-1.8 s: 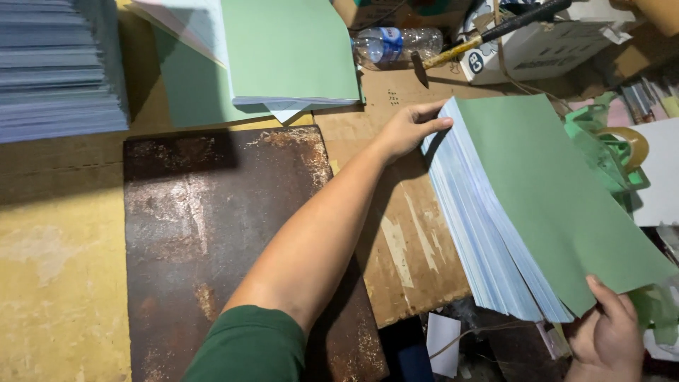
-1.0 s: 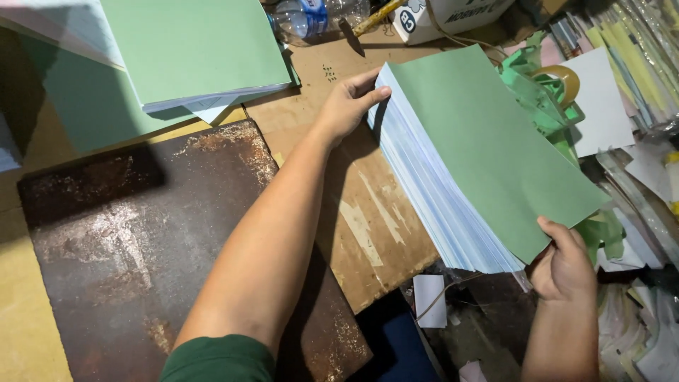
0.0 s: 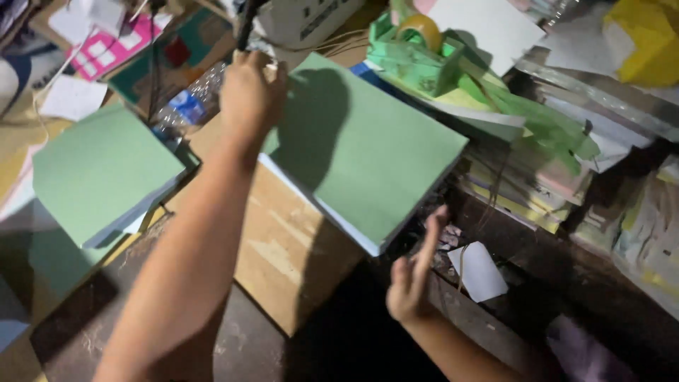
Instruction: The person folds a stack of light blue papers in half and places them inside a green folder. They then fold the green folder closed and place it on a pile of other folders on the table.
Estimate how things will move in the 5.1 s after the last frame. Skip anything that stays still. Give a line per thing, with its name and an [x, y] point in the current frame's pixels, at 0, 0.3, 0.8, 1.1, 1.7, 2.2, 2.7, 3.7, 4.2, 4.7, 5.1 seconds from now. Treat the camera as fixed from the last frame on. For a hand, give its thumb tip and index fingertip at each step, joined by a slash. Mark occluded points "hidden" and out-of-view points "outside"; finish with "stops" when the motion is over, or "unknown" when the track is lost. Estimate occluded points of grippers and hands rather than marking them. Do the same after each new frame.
stack of light blue papers: [361, 154] [351, 163] [348, 158] [352, 159] [361, 155] [358, 158] [347, 153] [346, 170] [304, 172] stops
green cover sheet: [363, 146] [352, 159] [346, 155] [351, 157] [361, 152] [358, 155] [346, 151] [350, 161] [308, 152] stops
left hand: [283, 68]/[272, 66] [282, 60]/[261, 94] [305, 48]/[266, 81] [313, 41]/[268, 73] [301, 34]/[274, 61] [290, 32]/[290, 91] [290, 43]/[280, 64] [267, 254]/[273, 253] [271, 265]/[276, 254] [263, 275]/[267, 274] [310, 237]/[308, 233]
right hand: [403, 260]/[431, 220] [387, 265]/[410, 223] [376, 256]/[390, 205] [381, 256]/[397, 208] [418, 254]/[412, 195] [407, 256]/[398, 198] [395, 252]/[381, 189] [361, 232]/[360, 214] [310, 225]/[341, 195] [310, 218]/[344, 198] [314, 221]/[348, 205]

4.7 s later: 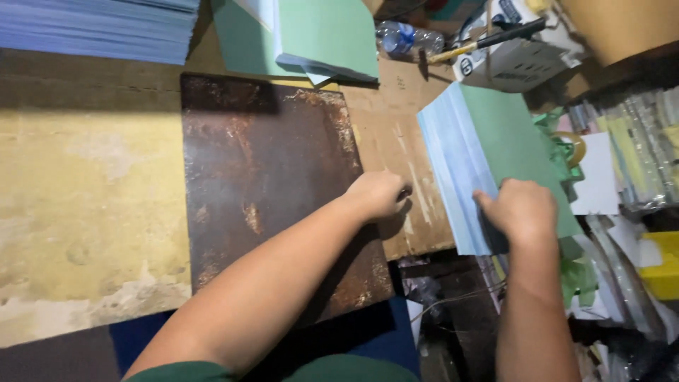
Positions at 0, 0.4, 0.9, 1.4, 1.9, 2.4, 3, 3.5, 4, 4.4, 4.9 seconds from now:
green cover sheet: [517, 154] [522, 153] [520, 146] [514, 145] [516, 143] [518, 142] [521, 142] [521, 143] [525, 142] [527, 143] [518, 148]
left hand: [406, 200]/[399, 202] [428, 204]/[423, 200] [461, 212]/[482, 167] [455, 221]/[480, 170] [458, 219]/[478, 167] [454, 224]/[486, 169] [457, 225]/[487, 169] [456, 219]/[474, 168] [455, 222]/[483, 170] [459, 222]/[474, 169] [464, 219]/[472, 173]
right hand: [478, 194]/[506, 201] [486, 198]/[508, 208] [495, 194]/[512, 203] [496, 191]/[520, 208] [499, 188]/[517, 197] [500, 186]/[516, 193] [503, 185]/[517, 190] [506, 182]/[518, 185] [510, 182]/[520, 185] [513, 182]/[517, 193] [487, 197]/[509, 191]

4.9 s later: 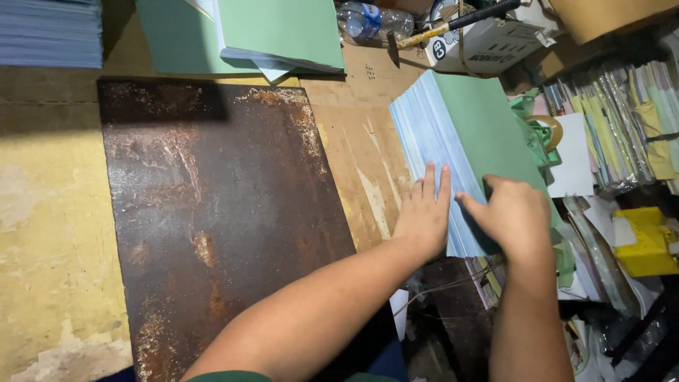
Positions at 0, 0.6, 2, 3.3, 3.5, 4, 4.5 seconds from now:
left hand: [439, 219]/[445, 170] [435, 222]/[446, 168] [432, 223]/[447, 166] [434, 222]/[454, 166] [434, 225]/[465, 169] [435, 220]/[452, 164] [435, 220]/[456, 165]
right hand: [462, 197]/[485, 187] [468, 195]/[487, 195] [479, 185]/[492, 201] [481, 182]/[494, 201] [482, 181]/[516, 200] [484, 182]/[505, 204] [485, 180]/[507, 202]

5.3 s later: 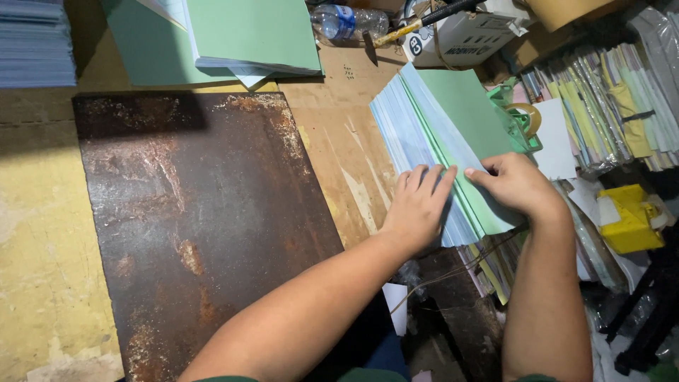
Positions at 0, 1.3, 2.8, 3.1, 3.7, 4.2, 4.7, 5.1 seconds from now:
stack of light blue papers: [458, 143] [467, 141] [470, 141] [473, 141] [479, 145] [492, 147] [489, 153] [489, 154]
green cover sheet: [470, 125] [480, 118] [488, 120] [493, 120] [495, 126] [513, 134] [507, 143] [506, 144]
left hand: [435, 203]/[452, 167] [428, 197]/[446, 171] [426, 198]/[448, 181] [426, 198]/[450, 180] [436, 210]/[473, 188] [497, 243]/[476, 207] [494, 238]/[483, 222] [494, 238]/[485, 208]
right hand: [465, 169]/[497, 185] [475, 170]/[496, 178] [490, 167]/[478, 172] [491, 165]/[479, 174] [484, 187]/[479, 171] [498, 208]/[491, 158] [498, 204]/[485, 165] [499, 204]/[485, 166]

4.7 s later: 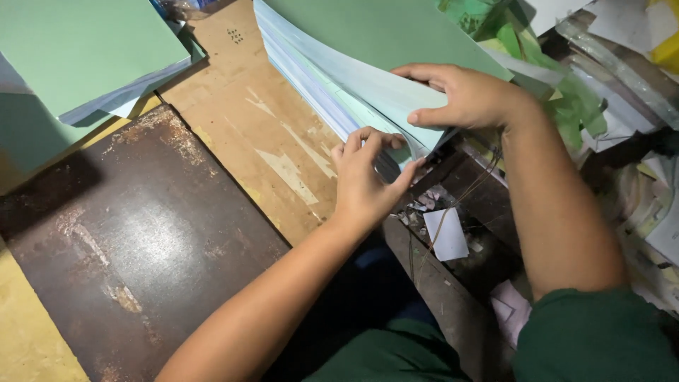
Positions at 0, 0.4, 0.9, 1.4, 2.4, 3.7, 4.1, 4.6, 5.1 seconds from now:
stack of light blue papers: [371, 64] [372, 65] [373, 68] [372, 67] [343, 71] [349, 77] [345, 78] [337, 81] [339, 79]
green cover sheet: [390, 37] [389, 39] [392, 40] [396, 38] [378, 31] [389, 31] [381, 33] stops
left hand: [421, 163]/[400, 150] [420, 163]/[394, 133] [418, 164]/[409, 147] [410, 153]/[399, 148] [369, 150]/[372, 127] [342, 129]/[340, 132] [342, 141]/[339, 137] [351, 155]/[338, 156] [331, 137]/[334, 143]
right hand: [409, 120]/[386, 76] [410, 120]/[387, 77] [412, 121]/[391, 75] [412, 121]/[391, 77] [390, 144]/[362, 87] [411, 189]/[380, 144] [397, 180]/[375, 139] [395, 178]/[373, 138] [397, 194]/[373, 147]

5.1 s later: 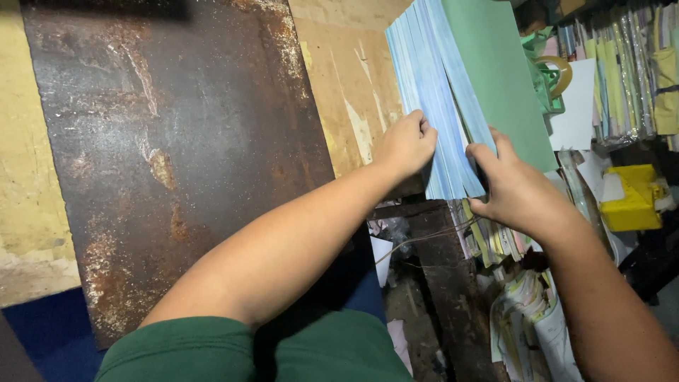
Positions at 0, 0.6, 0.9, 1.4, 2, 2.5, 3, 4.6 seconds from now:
green cover sheet: [496, 79] [496, 80] [494, 79] [497, 81] [495, 93] [495, 93] [495, 93] [296, 66]
left hand: [427, 131]/[424, 138] [447, 160]/[425, 153] [433, 144]/[421, 142] [425, 110]/[410, 121] [431, 111]/[427, 107] [495, 114]/[446, 92] [507, 125]/[471, 89] [363, 238]/[361, 218]
right hand: [472, 208]/[473, 160] [455, 205]/[470, 160] [457, 195]/[470, 160] [446, 200]/[472, 159] [550, 137]/[536, 112] [580, 123]/[548, 124] [577, 144]/[578, 126] [386, 199]/[371, 165]

